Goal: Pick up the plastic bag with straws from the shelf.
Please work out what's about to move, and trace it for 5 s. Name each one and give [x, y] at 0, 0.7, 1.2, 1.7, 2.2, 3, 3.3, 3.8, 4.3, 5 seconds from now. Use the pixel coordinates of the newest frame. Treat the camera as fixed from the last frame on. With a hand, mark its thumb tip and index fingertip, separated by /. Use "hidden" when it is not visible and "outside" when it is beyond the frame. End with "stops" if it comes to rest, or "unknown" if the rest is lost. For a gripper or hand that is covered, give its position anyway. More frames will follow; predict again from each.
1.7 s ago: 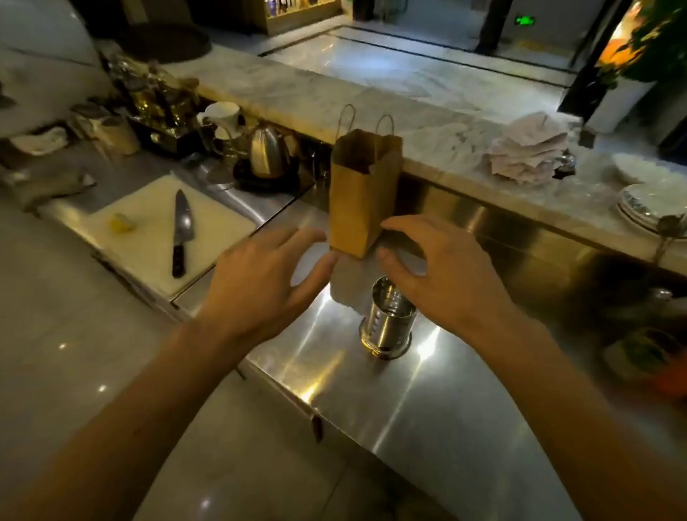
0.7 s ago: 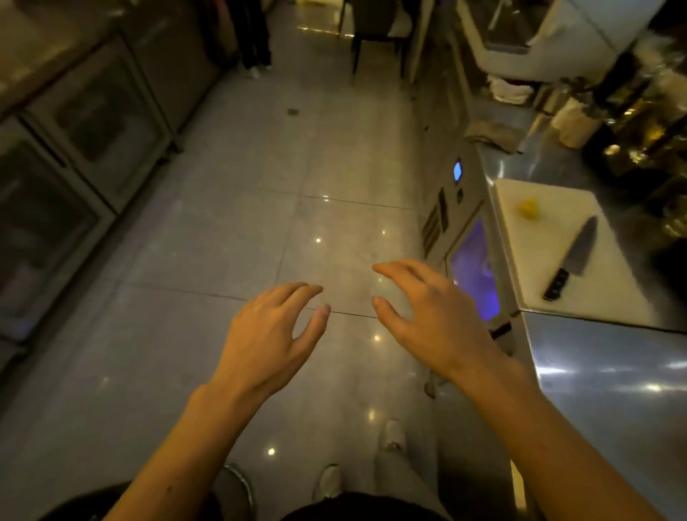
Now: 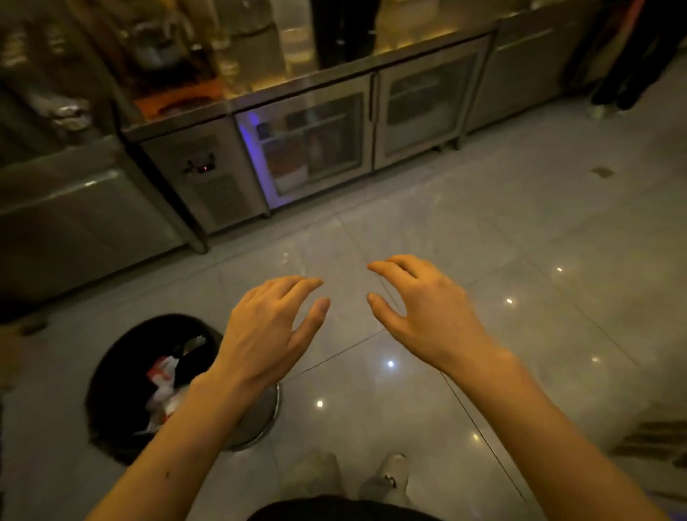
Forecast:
left hand: [321, 297]/[316, 284] [149, 228]/[153, 227] [48, 186]/[54, 193] [1, 96]/outside outside outside outside outside outside outside
right hand: [368, 292]/[369, 262] [192, 218]/[185, 191] [85, 171]/[73, 151] [34, 87]/[19, 75] outside outside outside outside outside outside

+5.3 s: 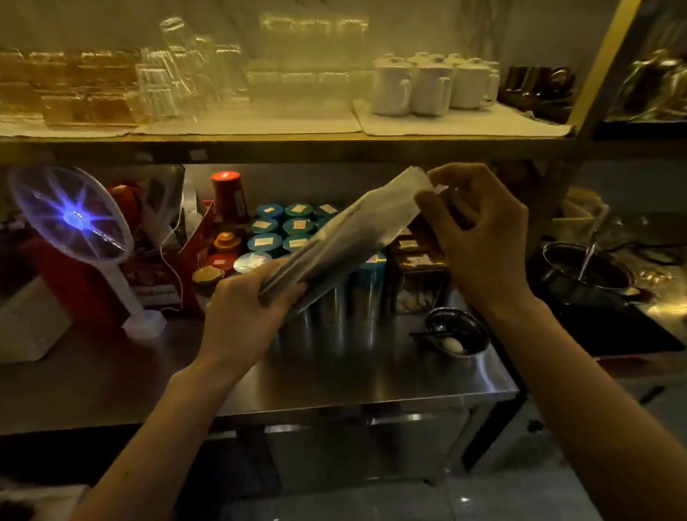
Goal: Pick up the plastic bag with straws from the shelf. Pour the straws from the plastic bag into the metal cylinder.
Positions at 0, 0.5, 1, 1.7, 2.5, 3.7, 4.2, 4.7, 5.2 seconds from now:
clear plastic zip bag: [346, 238] [532, 340] outside hidden hidden hidden hidden hidden hidden
bundle of black straws: [317, 269] [511, 380] outside hidden hidden hidden hidden hidden hidden
left hand: [299, 285]/[299, 264] [494, 382]/[487, 373] outside outside unknown
right hand: [420, 189]/[433, 169] [637, 330]/outside outside unknown

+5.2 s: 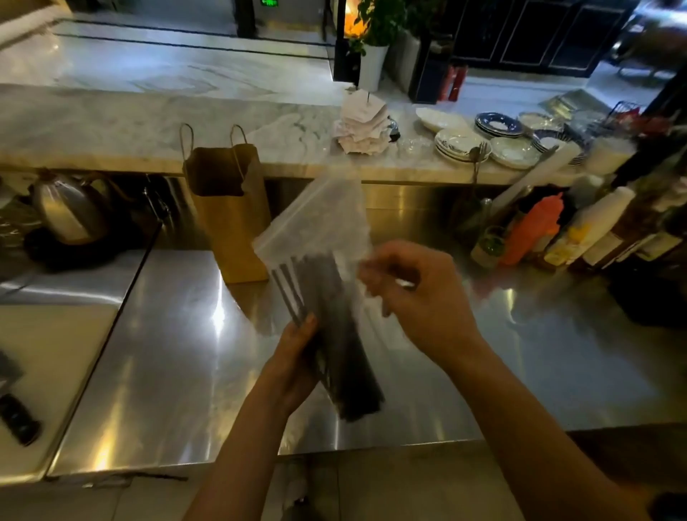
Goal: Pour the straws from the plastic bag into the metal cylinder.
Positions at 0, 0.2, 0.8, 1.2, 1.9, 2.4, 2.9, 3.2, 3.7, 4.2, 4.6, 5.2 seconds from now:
clear plastic zip bag: [327, 290] [340, 249] [407, 239] [447, 244] [423, 267] [423, 275] [422, 265] [424, 259] [426, 251] [431, 253] [427, 245] [444, 248]
bundle of black straws: [336, 335] [336, 295] [417, 275] [455, 263] [424, 292] [428, 303] [424, 299] [424, 297] [426, 291] [432, 288] [437, 286] [445, 282]
left hand: [327, 323]/[342, 309] [332, 286]/[345, 281] [428, 269]/[395, 261] [382, 252]/[371, 241] [413, 263]/[416, 258] [421, 262]/[424, 255] [428, 262]/[427, 257] [423, 258]/[425, 257] [424, 249]/[428, 252] [431, 247]/[430, 257] [435, 238]/[433, 258] [447, 228]/[443, 240]
right hand: [359, 278]/[353, 277] [384, 229]/[377, 230] [465, 182]/[463, 154] [450, 199]/[438, 183] [434, 226]/[435, 214] [425, 247]/[425, 246] [435, 249]/[427, 245] [437, 245]/[429, 240] [440, 238]/[430, 239] [441, 243]/[430, 244] [433, 243]/[430, 246] [451, 227]/[444, 229]

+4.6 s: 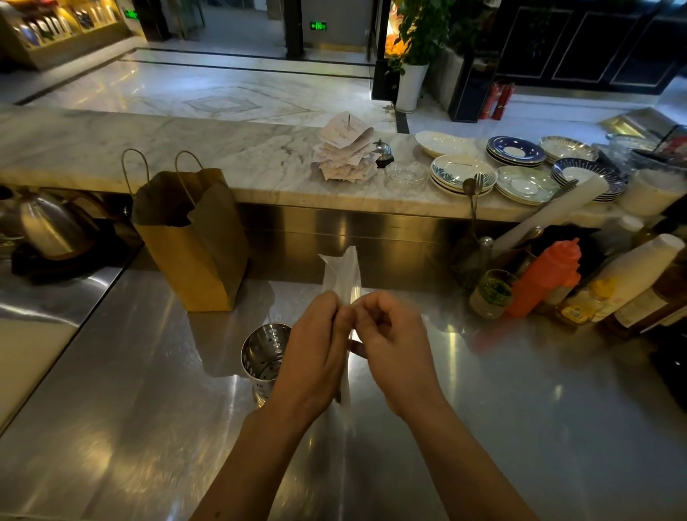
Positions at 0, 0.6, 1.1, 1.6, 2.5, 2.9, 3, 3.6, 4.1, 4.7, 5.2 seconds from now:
clear plastic zip bag: [343, 312] [359, 320] [348, 318] [357, 315] [330, 279] [321, 300] [322, 305] [337, 320] [361, 317] [406, 323] [386, 326]
bundle of black straws: [346, 368] [352, 367] [343, 369] [355, 348] [320, 326] [326, 354] [331, 364] [345, 374] [367, 372] [423, 364] [415, 357]
left hand: [351, 304]/[348, 330] [360, 295]/[355, 311] [352, 308]/[348, 291] [296, 290]/[300, 279] [348, 334]/[339, 325] [317, 325]/[318, 312] [312, 323]/[318, 314] [334, 334]/[351, 330] [347, 338]/[365, 331] [381, 351]/[391, 341] [335, 366]/[341, 351]
right hand: [357, 308]/[347, 312] [375, 291]/[365, 294] [365, 297]/[360, 290] [424, 279]/[421, 271] [369, 259]/[380, 231] [384, 283]/[382, 278] [374, 295]/[372, 290] [364, 310]/[367, 297] [451, 346]/[442, 312] [464, 390]/[461, 358] [453, 371]/[454, 347]

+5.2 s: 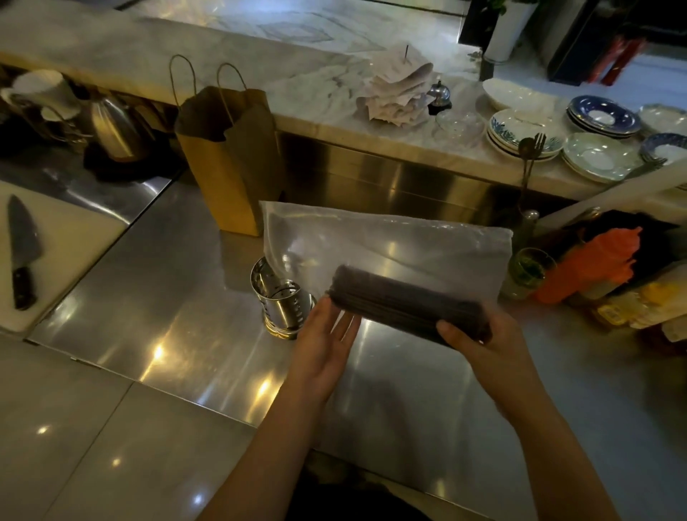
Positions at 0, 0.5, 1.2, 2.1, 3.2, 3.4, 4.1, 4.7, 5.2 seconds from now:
clear plastic zip bag: [386, 271] [367, 261] [357, 254] [348, 249] [325, 223] [324, 219] [295, 201] [285, 192] [282, 189]
bundle of black straws: [408, 306] [396, 295] [386, 287] [383, 284] [357, 260] [356, 256] [336, 236] [328, 225] [321, 228]
left hand: [332, 298]/[342, 288] [331, 292]/[340, 281] [331, 290]/[343, 279] [326, 289]/[338, 278] [294, 306]/[267, 259] [297, 303]/[276, 263] [300, 288]/[285, 257] [299, 282]/[281, 251] [296, 280]/[281, 252]
right hand: [440, 325]/[445, 301] [420, 311]/[421, 289] [407, 300]/[400, 274] [400, 294]/[389, 269] [389, 254]/[386, 228] [387, 250]/[384, 223] [358, 214]/[355, 190] [349, 196]/[347, 171] [345, 195]/[343, 175]

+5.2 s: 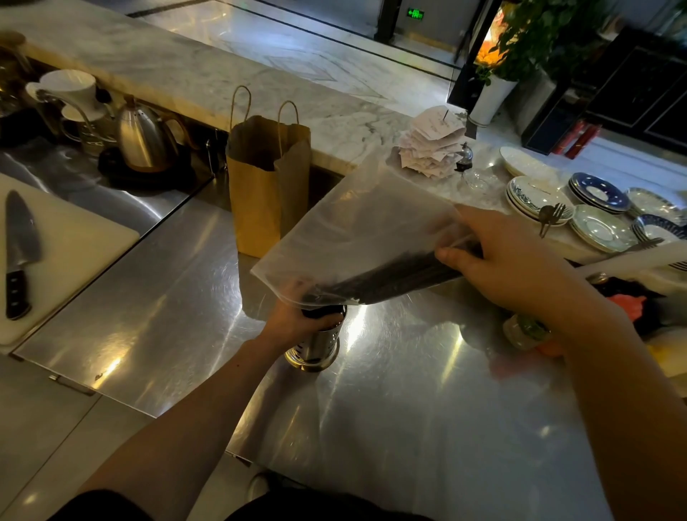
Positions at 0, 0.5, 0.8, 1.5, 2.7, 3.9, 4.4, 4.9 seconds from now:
clear plastic zip bag: [367, 234] [363, 229] [355, 232] [346, 228] [341, 230] [335, 226] [333, 223] [338, 217]
bundle of black straws: [403, 275] [401, 267] [395, 266] [392, 263] [390, 267] [389, 262] stops
left hand: [336, 316]/[321, 286] [337, 317]/[327, 288] [339, 316]/[326, 287] [336, 315]/[328, 287] [334, 317]/[325, 292] [337, 337]/[309, 297] [340, 334]/[312, 296] [338, 330]/[314, 296]
right hand: [435, 249]/[429, 229] [432, 236]/[424, 218] [428, 231]/[422, 217] [422, 225]/[413, 208] [421, 222]/[407, 208] [415, 216]/[405, 208] [414, 216]/[399, 202] [417, 211]/[409, 207]

